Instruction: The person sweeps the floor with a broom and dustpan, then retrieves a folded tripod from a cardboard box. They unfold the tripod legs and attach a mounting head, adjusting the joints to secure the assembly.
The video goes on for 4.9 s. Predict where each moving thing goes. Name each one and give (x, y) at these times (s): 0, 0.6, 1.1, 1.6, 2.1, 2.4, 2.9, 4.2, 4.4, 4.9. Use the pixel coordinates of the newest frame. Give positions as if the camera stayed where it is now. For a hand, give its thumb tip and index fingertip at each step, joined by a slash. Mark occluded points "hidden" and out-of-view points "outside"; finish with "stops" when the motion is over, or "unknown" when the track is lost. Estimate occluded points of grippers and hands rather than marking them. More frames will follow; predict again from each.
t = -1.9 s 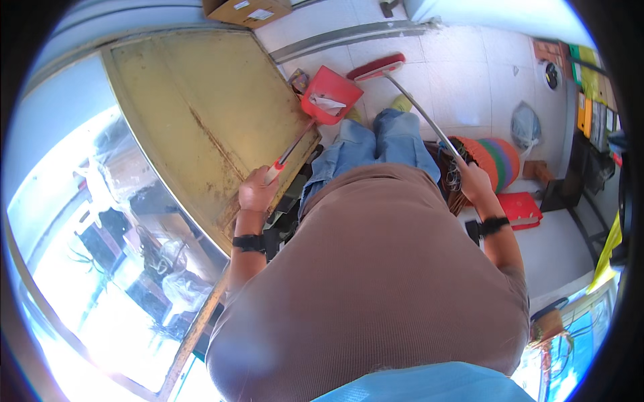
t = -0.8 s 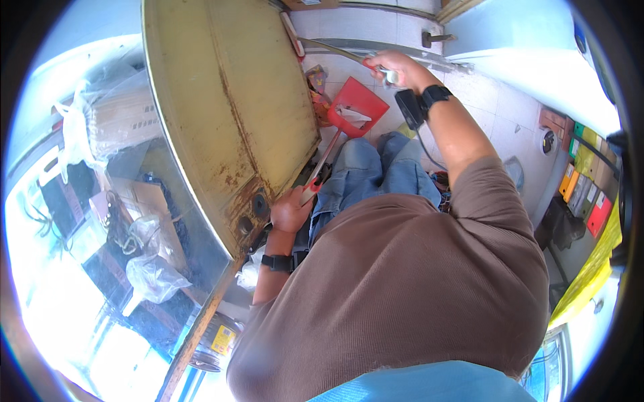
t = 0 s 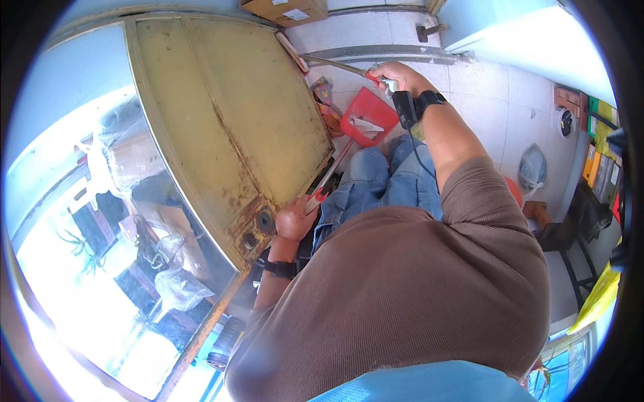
red broom with metal handle: (338, 65) (352, 58) (383, 70) (422, 83) (415, 74) (419, 98) (425, 55) (430, 78) (428, 94) (431, 114)
red long-handled dustpan: (366, 121) (378, 115) (386, 110) (384, 105) (377, 106) (373, 113) (370, 117) (363, 123) stops
left hand: (317, 208)/(308, 198) (323, 203)/(315, 192) (323, 194)/(317, 183) (318, 179)/(314, 167) (312, 175)/(309, 163) (309, 177)/(305, 165) (309, 181)/(306, 171) (307, 186)/(301, 176) stops
right hand: (369, 73)/(373, 77) (385, 72)/(387, 75) (421, 103)/(416, 102) (452, 142)/(445, 135) (419, 111)/(415, 111) (440, 147)/(438, 147) (459, 117)/(456, 101) (469, 133)/(463, 121) (461, 152)/(455, 139) (463, 185)/(460, 165)

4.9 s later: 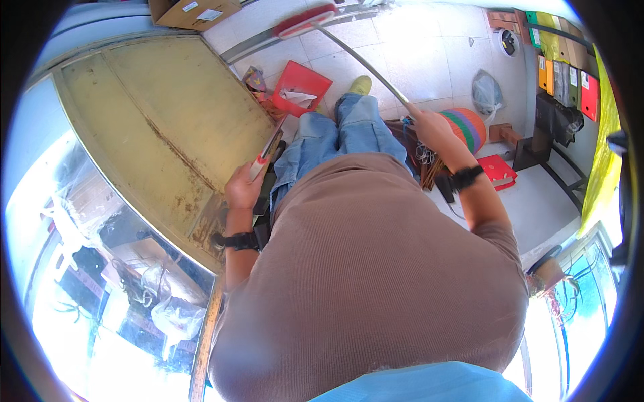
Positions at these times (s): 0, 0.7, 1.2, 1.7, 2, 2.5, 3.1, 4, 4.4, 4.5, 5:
red broom with metal handle: (363, 62) (388, 73) (421, 105) (463, 122) (434, 121) (387, 109) (330, 115) (306, 83) (340, 121) (340, 121) (377, 125)
red long-handled dustpan: (299, 92) (307, 87) (330, 74) (396, 53) (426, 52) (422, 31) (381, 23) (420, 63) (401, 61) stops
left hand: (262, 170)/(254, 164) (256, 166)/(249, 160) (256, 138)/(250, 130) (300, 74)/(301, 58) (333, 40)/(342, 24) outside outside outside outside outside outside
right hand: (419, 121)/(409, 103) (438, 137)/(429, 119) (452, 166)/(447, 150) (447, 158)/(452, 149) (412, 158)/(417, 150) (352, 154)/(362, 143) (277, 165)/(294, 156) (279, 128)/(281, 125) (306, 151)/(308, 149) (304, 153)/(306, 150) (308, 147)/(314, 145)

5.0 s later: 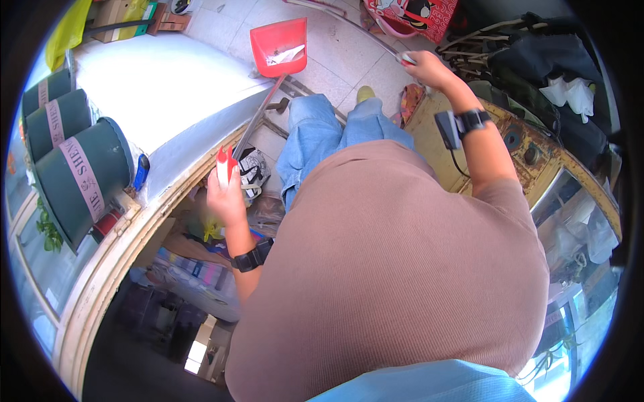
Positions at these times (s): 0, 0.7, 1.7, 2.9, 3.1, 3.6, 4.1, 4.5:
red broom with metal handle: (347, 21) (380, 80) (436, 99) (312, 27) (304, 20) outside outside outside
red long-handled dustpan: (280, 50) (275, 55) (307, 51) (276, 56) (270, 54) (272, 50) (286, 46) (285, 48)
left hand: (235, 168)/(223, 162) (226, 131)/(216, 125) (228, 111)/(217, 100) (240, 116)/(231, 107) (241, 116)/(231, 108) (270, 112)/(258, 109) (281, 101)/(272, 100) (290, 93)/(281, 96)
right hand: (409, 69)/(404, 64) (418, 129)/(411, 114) (430, 127)/(428, 124) (325, 47)/(324, 47) (322, 36)/(322, 38) (377, 1)/(371, 2) outside outside

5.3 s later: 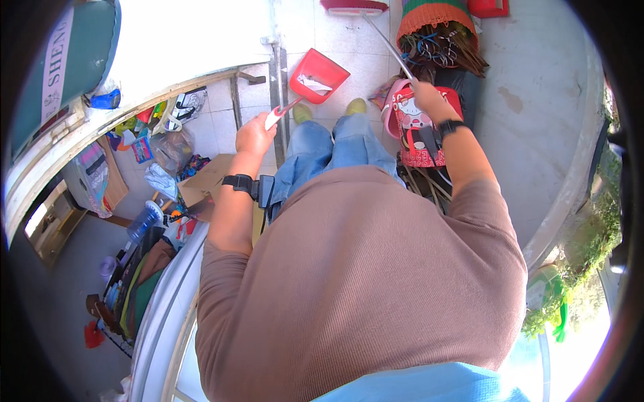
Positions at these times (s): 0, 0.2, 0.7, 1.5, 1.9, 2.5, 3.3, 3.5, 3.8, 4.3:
red broom with metal handle: (387, 45) (399, 78) (402, 84) (393, 98) (362, 134) (368, 129) (369, 67) (362, 74) (393, 96) (410, 90)
red long-handled dustpan: (316, 78) (315, 81) (317, 87) (303, 106) (302, 110) (293, 114) (297, 125) (302, 137) (313, 150) (313, 158)
left hand: (275, 126)/(268, 119) (275, 125)/(268, 119) (276, 124)/(269, 117) (270, 139)/(263, 133) (274, 135)/(269, 127) (273, 134)/(267, 127) (279, 182)/(272, 175) (292, 200)/(283, 199) (301, 204)/(293, 200) (309, 198)/(301, 197)
right hand: (417, 90)/(415, 86) (440, 133)/(434, 120) (420, 146)/(419, 130) (412, 158)/(409, 143) (406, 185)/(401, 165) (405, 180)/(398, 165) (421, 108)/(410, 96) (420, 106)/(410, 99) (457, 123)/(443, 111) (450, 133)/(444, 114)

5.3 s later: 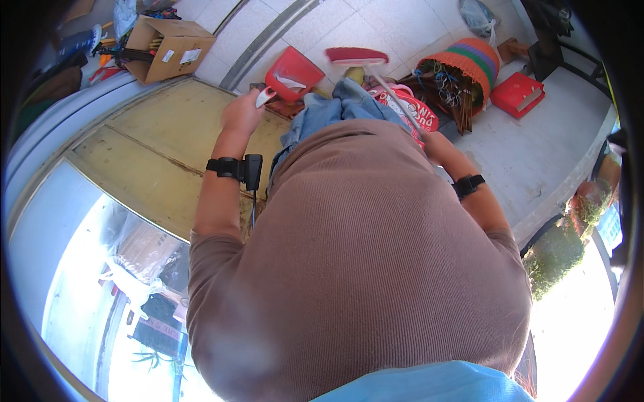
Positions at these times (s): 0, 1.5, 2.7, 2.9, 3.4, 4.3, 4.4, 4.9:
red broom with metal handle: (394, 98) (384, 10) (329, 18) (352, 54) (337, 26) (368, 48) (369, 50) (351, 21)
red long-handled dustpan: (292, 76) (295, 67) (319, 100) (319, 103) (317, 110) (316, 98) (315, 97) (300, 78)
left hand: (262, 107)/(256, 98) (323, 162)/(305, 163) (339, 147)/(329, 151) (326, 145)/(316, 149) (338, 155)/(330, 158) (340, 156)/(331, 162) (341, 154)/(330, 159) (338, 105)/(323, 111)
right hand: (426, 145)/(421, 135) (442, 22)/(435, 20) (393, 5)/(378, 5) (398, 30)/(388, 34) (406, 14)/(386, 13) (420, 26)/(408, 28) (425, 21)/(410, 24) outside/(413, 0)

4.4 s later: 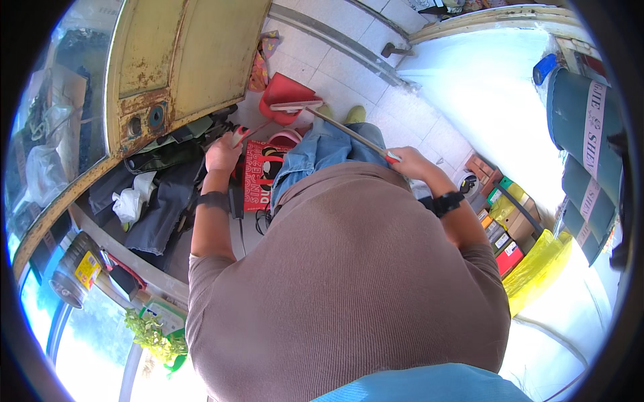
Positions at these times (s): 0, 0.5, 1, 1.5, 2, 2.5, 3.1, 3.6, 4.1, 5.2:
red broom with metal handle: (347, 131) (372, 111) (330, 85) (263, 111) (320, 84) (329, 96) (341, 27) outside outside outside
red long-handled dustpan: (285, 98) (300, 81) (307, 83) (290, 82) (294, 76) (297, 72) (315, 55) (430, 3) outside outside
left hand: (241, 144)/(231, 136) (286, 122)/(274, 111) (287, 108)/(286, 95) (318, 103)/(316, 82) (329, 108)/(324, 91) (327, 110)/(318, 86) (350, 85)/(342, 58) (408, 9)/outside outside outside
right hand: (394, 167)/(385, 156) (421, 173)/(410, 154) (380, 118)/(383, 138) (328, 72)/(350, 130) (337, 41)/(314, 73) (324, 119)/(313, 90) (323, 90)/(336, 47) (386, 4)/outside outside outside

